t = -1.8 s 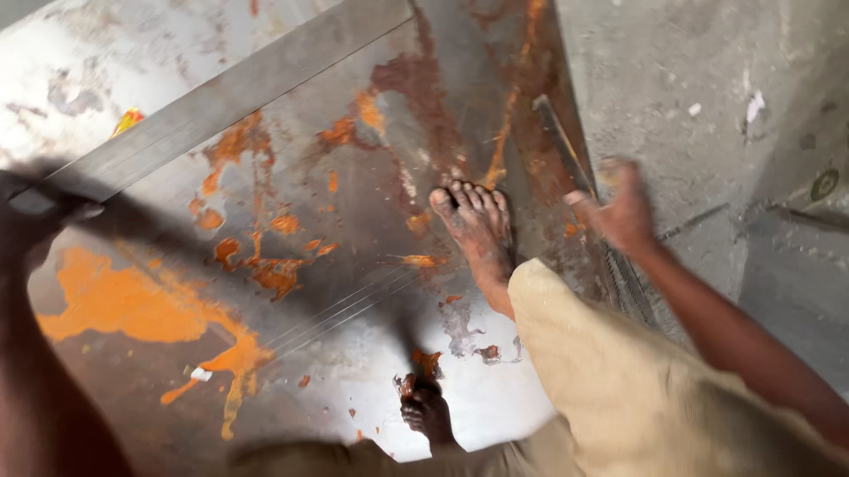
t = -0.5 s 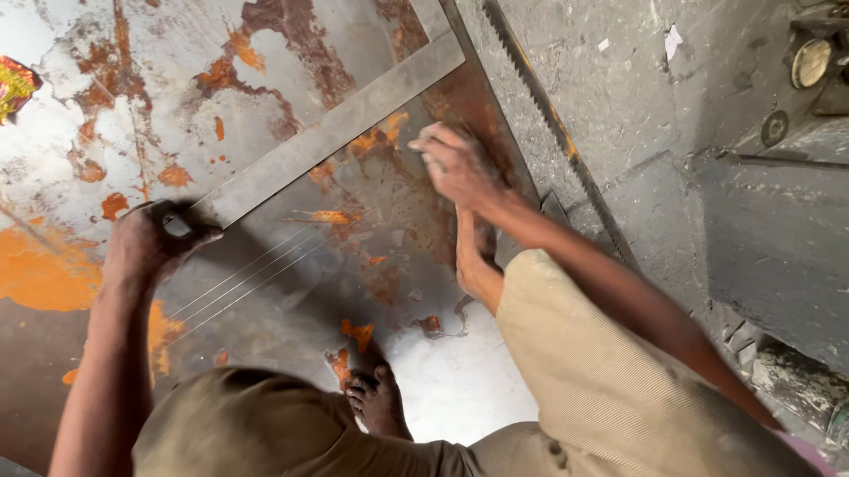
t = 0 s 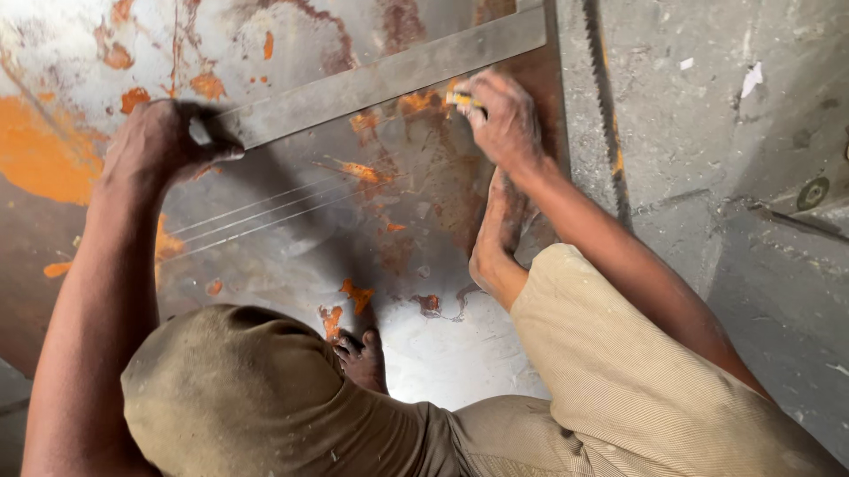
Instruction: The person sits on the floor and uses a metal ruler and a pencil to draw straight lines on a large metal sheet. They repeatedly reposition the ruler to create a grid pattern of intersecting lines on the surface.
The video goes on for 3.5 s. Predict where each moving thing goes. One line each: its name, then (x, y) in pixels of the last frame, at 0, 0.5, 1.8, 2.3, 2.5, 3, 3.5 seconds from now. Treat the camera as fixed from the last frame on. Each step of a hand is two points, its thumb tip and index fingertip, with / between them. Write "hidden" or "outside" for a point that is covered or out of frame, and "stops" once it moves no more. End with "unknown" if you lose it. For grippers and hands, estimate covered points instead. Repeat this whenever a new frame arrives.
L-shaped metal ruler: (391, 77) (382, 79) (390, 65) (283, 118) (286, 116) (289, 114) (293, 109)
small yellow marking pencil: (463, 99) (458, 88) (468, 93) (465, 94) (464, 91) (455, 84) (415, 164)
left hand: (238, 154)/(230, 136) (240, 149)/(230, 112) (225, 147)/(210, 121) (117, 203)/(86, 187) (117, 200)/(86, 187) (117, 202)/(87, 179) (133, 195)/(96, 171)
right hand: (464, 109)/(461, 92) (458, 95)/(454, 78) (476, 109)/(472, 89) (462, 101)/(458, 84) (460, 99)/(455, 82) (461, 89)/(454, 83) (416, 173)/(411, 161)

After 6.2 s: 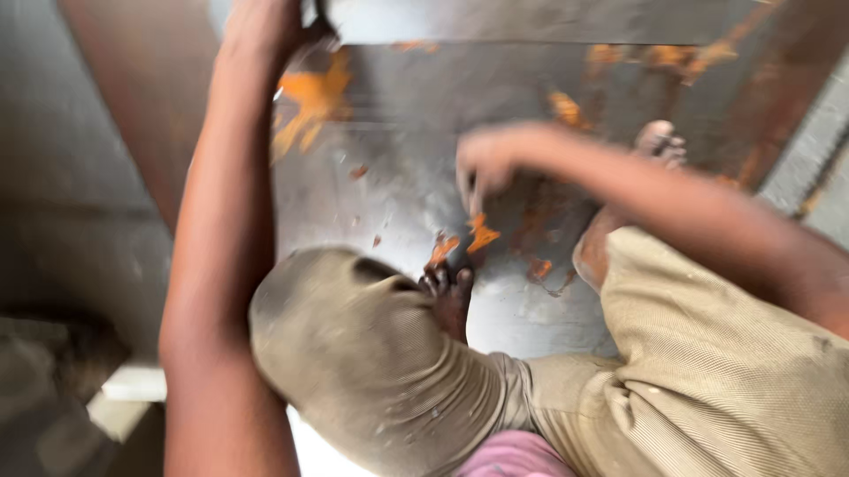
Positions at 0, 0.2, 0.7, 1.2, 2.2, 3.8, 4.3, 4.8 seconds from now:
L-shaped metal ruler: hidden (485, 23) outside outside outside outside outside outside
right hand: (474, 194)/(464, 188) (525, 156)/(516, 144) (795, 97)/(794, 86) (632, 126)/(691, 84) (648, 123)/(698, 92) unknown

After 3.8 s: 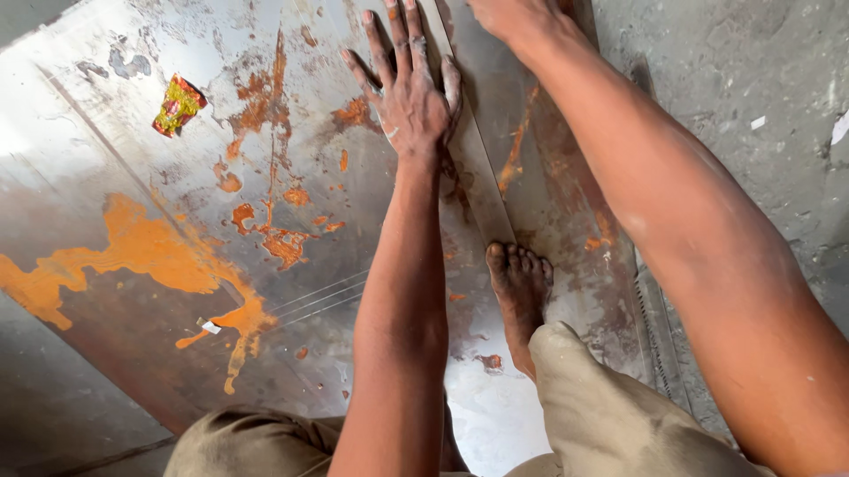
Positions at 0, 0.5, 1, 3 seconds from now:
L-shaped metal ruler: (448, 73) (445, 106) (362, 159) (285, 220)
left hand: (444, 61)/(406, 6) (436, 63)/(400, 22) (309, 94)/(303, 88) unknown

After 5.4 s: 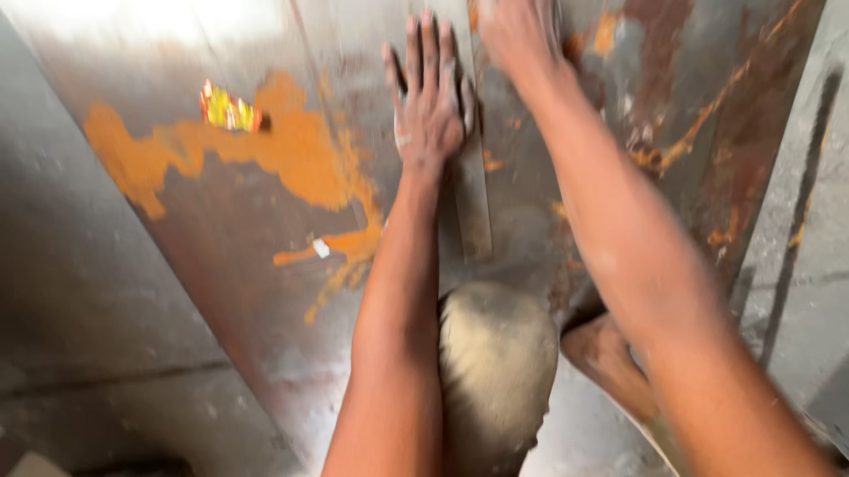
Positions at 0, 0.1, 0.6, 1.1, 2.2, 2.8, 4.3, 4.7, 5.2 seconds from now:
L-shaped metal ruler: (459, 80) (463, 82) (434, 118) (410, 102) (416, 113) (410, 99) outside outside (381, 16)
small yellow marking pencil: hidden hidden (484, 264) hidden hidden hidden hidden hidden (640, 85)
left hand: (463, 78)/(440, 24) (464, 85)/(441, 34) (452, 99)/(409, 43) (428, 108)/(389, 43) (433, 111)/(400, 48) (431, 113)/(400, 45) (419, 99)/(397, 34) (420, 100)/(397, 37) (421, 112)/(396, 54)

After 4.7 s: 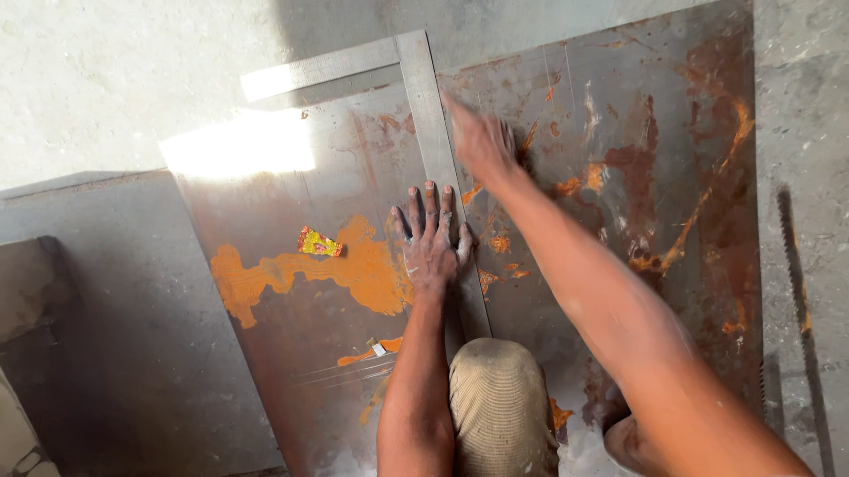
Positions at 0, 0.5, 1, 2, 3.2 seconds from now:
L-shaped metal ruler: (436, 152) (436, 177) (425, 203) outside hidden
left hand: (462, 228)/(446, 188) (463, 236)/(446, 200) (461, 367)/(424, 348) (447, 362)/(453, 350) unknown
right hand: (457, 120)/(446, 88) (617, 232)/(618, 207) (756, 408)/(747, 357) (809, 359)/(828, 347) unknown

